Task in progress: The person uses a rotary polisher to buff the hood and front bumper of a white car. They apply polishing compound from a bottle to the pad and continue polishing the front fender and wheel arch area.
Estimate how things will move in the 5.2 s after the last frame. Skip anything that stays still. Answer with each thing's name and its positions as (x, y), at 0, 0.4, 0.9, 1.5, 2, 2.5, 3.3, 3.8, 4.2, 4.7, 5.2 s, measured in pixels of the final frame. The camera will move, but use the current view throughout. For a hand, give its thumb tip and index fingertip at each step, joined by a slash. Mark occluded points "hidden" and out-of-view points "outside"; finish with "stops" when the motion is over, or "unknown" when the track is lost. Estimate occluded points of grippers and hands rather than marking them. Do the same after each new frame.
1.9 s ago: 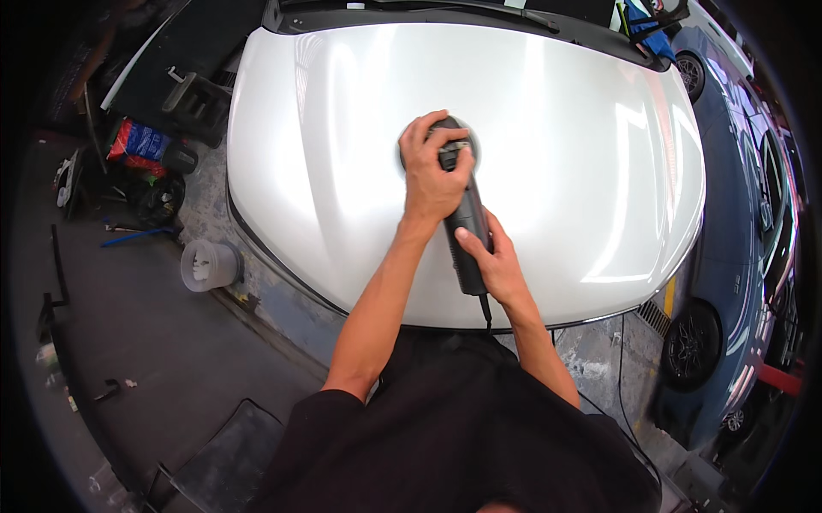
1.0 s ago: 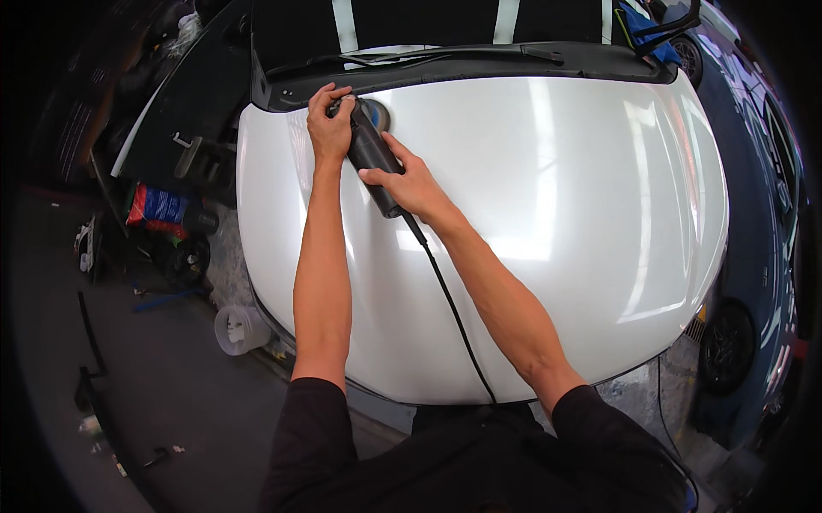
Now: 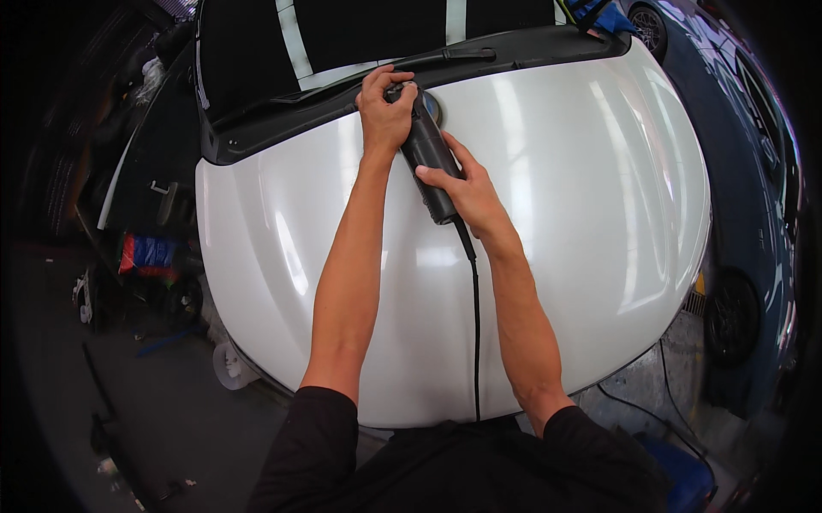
black corded rotary polisher with blue pad: (425, 147) (494, 139) (519, 144) (383, 171) (334, 216) (372, 202) (541, 199) (510, 214) (417, 234) (371, 289) (413, 283)
left hand: (412, 87)/(411, 76) (495, 81)/(494, 71) (529, 90)/(529, 78) (367, 114)/(364, 102) (303, 169)/(301, 158) (351, 145)/(347, 134) (556, 144)/(555, 131) (521, 159)/(522, 145) (407, 176)/(405, 159) (334, 240)/(329, 227) (394, 221)/(388, 203)
right hand: (418, 172)/(442, 139) (491, 160)/(509, 137) (517, 162)/(530, 143) (371, 198)/(396, 161) (334, 248)/(355, 204) (371, 229)/(391, 189) (548, 224)/(556, 196) (513, 246)/(525, 212) (409, 272)/(434, 228) (376, 327)/(397, 278) (414, 318)/(433, 280)

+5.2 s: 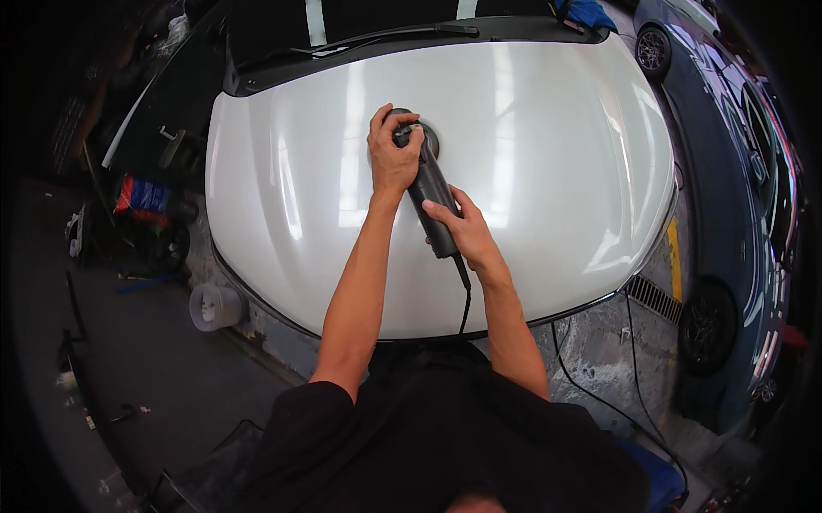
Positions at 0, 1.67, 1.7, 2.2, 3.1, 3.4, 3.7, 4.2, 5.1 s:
black corded rotary polisher with blue pad: (425, 181) (399, 216) (391, 220) (405, 260) (553, 302) (525, 328) (476, 342) (391, 345) (290, 320)
left hand: (418, 129)/(415, 117) (391, 168)/(388, 156) (382, 172)/(379, 160) (392, 211)/(388, 199) (580, 281)/(583, 264) (555, 319)/(555, 301) (500, 340)/(498, 321) (402, 342)/(392, 324) (285, 322)/(273, 308)
right hand: (425, 201)/(439, 189) (395, 241)/(405, 233) (388, 245)/(399, 237) (404, 290)/(416, 269) (557, 325)/(542, 323) (526, 353)/(516, 350) (480, 370)/(477, 361) (398, 371)/(404, 362) (305, 361)/(329, 338)

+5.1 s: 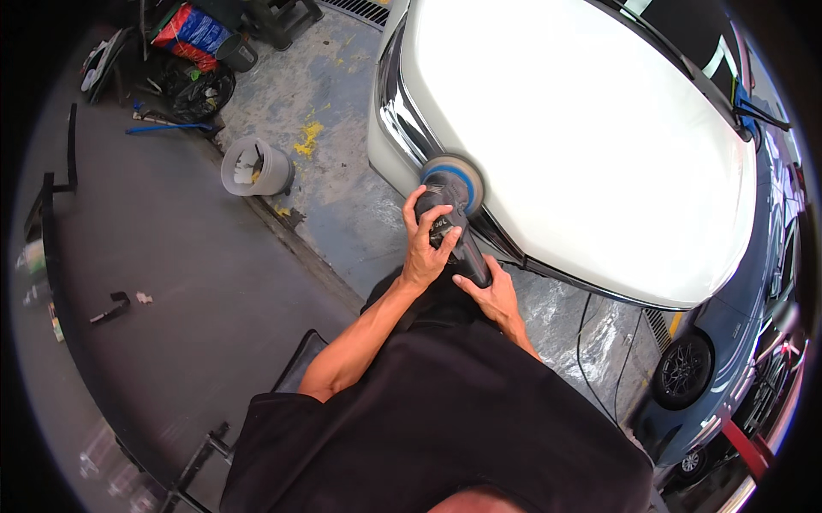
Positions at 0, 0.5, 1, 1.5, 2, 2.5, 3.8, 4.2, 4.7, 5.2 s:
black corded rotary polisher with blue pad: (453, 227) (391, 164) (362, 86) (361, 77) (363, 119) (410, 193) (456, 255) (436, 225) (407, 184) (385, 148)
left hand: (458, 231)/(448, 209) (393, 154)/(386, 135) (365, 64)/(366, 52) (364, 50)/(366, 41) (366, 93)/(366, 79) (412, 177)/(404, 155) (457, 259)/(426, 220) (437, 225)/(406, 189) (408, 178)/(380, 146) (388, 142)/(370, 111)
right hand: (455, 281)/(476, 259) (386, 214)/(413, 207) (336, 117)/(376, 130) (330, 98)/(369, 115) (343, 151)/(377, 161) (405, 232)/(430, 228) (463, 301)/(487, 278) (440, 275)/(472, 251) (403, 230)/(444, 211) (366, 195)/(412, 187)

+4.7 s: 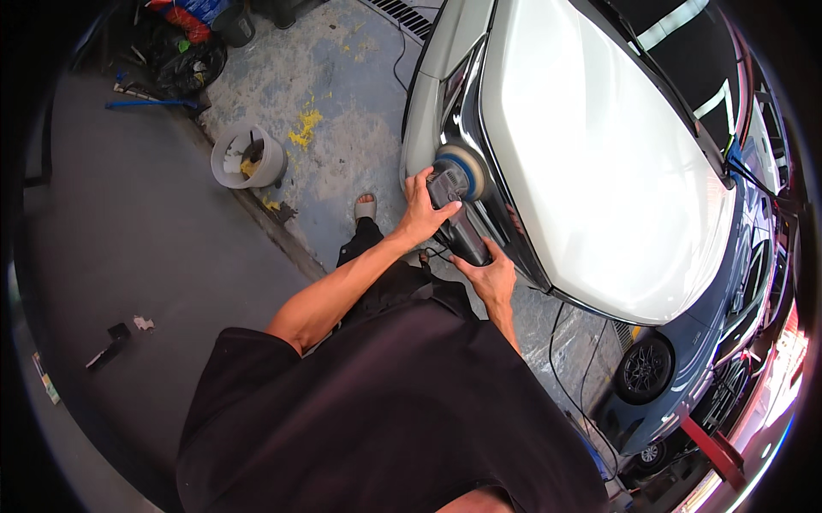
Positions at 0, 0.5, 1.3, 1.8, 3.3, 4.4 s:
black corded rotary polisher with blue pad: (456, 212) (442, 174) (440, 165) (466, 222) (484, 261) (434, 117)
left hand: (458, 206)/(428, 166) (444, 168)/(423, 128) (452, 154)/(441, 113) (477, 222)/(473, 178) (485, 269)/(493, 241) (433, 107)/(450, 80)
right hand: (453, 258)/(485, 240) (425, 223)/(462, 215) (423, 203)/(448, 204) (461, 265)/(466, 256) (481, 302)/(486, 283) (412, 151)/(422, 161)

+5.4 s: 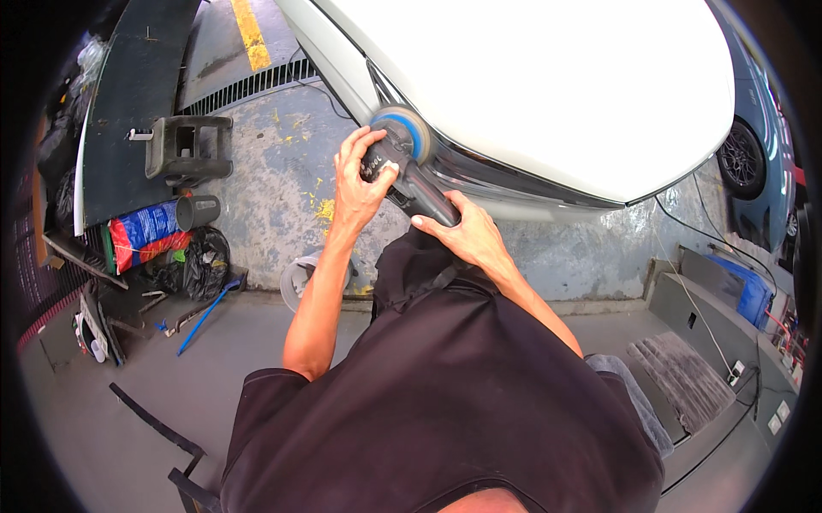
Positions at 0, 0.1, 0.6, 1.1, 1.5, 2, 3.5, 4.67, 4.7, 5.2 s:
black corded rotary polisher with blue pad: (407, 176) (419, 186) (471, 218) (482, 227) (426, 202) (442, 218) (518, 246) (369, 146) (366, 141) (381, 166)
left hand: (392, 169)/(381, 136) (406, 181)/(396, 147) (472, 213)/(463, 177) (492, 225)/(481, 181) (427, 193)/(416, 147) (449, 223)/(455, 175) (536, 269)/(561, 253) (363, 171)/(374, 134) (360, 163)/(367, 124) (373, 192)/(376, 149)
right hand: (415, 222)/(447, 201) (428, 233)/(456, 212) (479, 255)/(488, 238) (490, 265)/(491, 258) (430, 241)/(443, 237) (437, 260)/(451, 248) (507, 271)/(481, 252) (342, 187)/(373, 181) (339, 183)/(372, 177) (365, 203)/(400, 196)

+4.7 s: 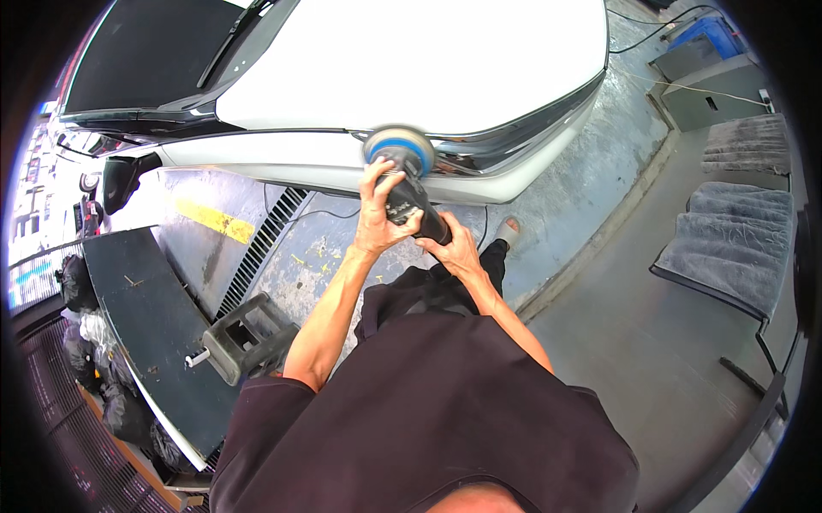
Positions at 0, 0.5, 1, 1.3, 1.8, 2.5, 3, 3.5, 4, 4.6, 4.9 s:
black corded rotary polisher with blue pad: (406, 191) (433, 201) (467, 202) (443, 184) (407, 173) (457, 152) (388, 220) (421, 319) (374, 424) (237, 396) (243, 432)
left hand: (420, 210)/(400, 172) (446, 226)/(422, 189) (479, 231)/(463, 196) (453, 195)/(434, 160) (407, 180)/(373, 149) (468, 216)/(470, 185) (424, 309)/(459, 213) (470, 370)/(461, 268) (396, 452)/(344, 386) (254, 372)/(237, 364) (254, 404)/(247, 407)
right hand: (415, 242)/(432, 218) (447, 242)/(466, 214) (481, 244)/(494, 217) (458, 228)/(473, 207) (430, 214)/(452, 188) (467, 222)/(488, 194) (441, 314)/(453, 231) (522, 306)/(499, 269) (569, 248)/(571, 247) (485, 239)/(491, 238) (381, 232)/(395, 241)

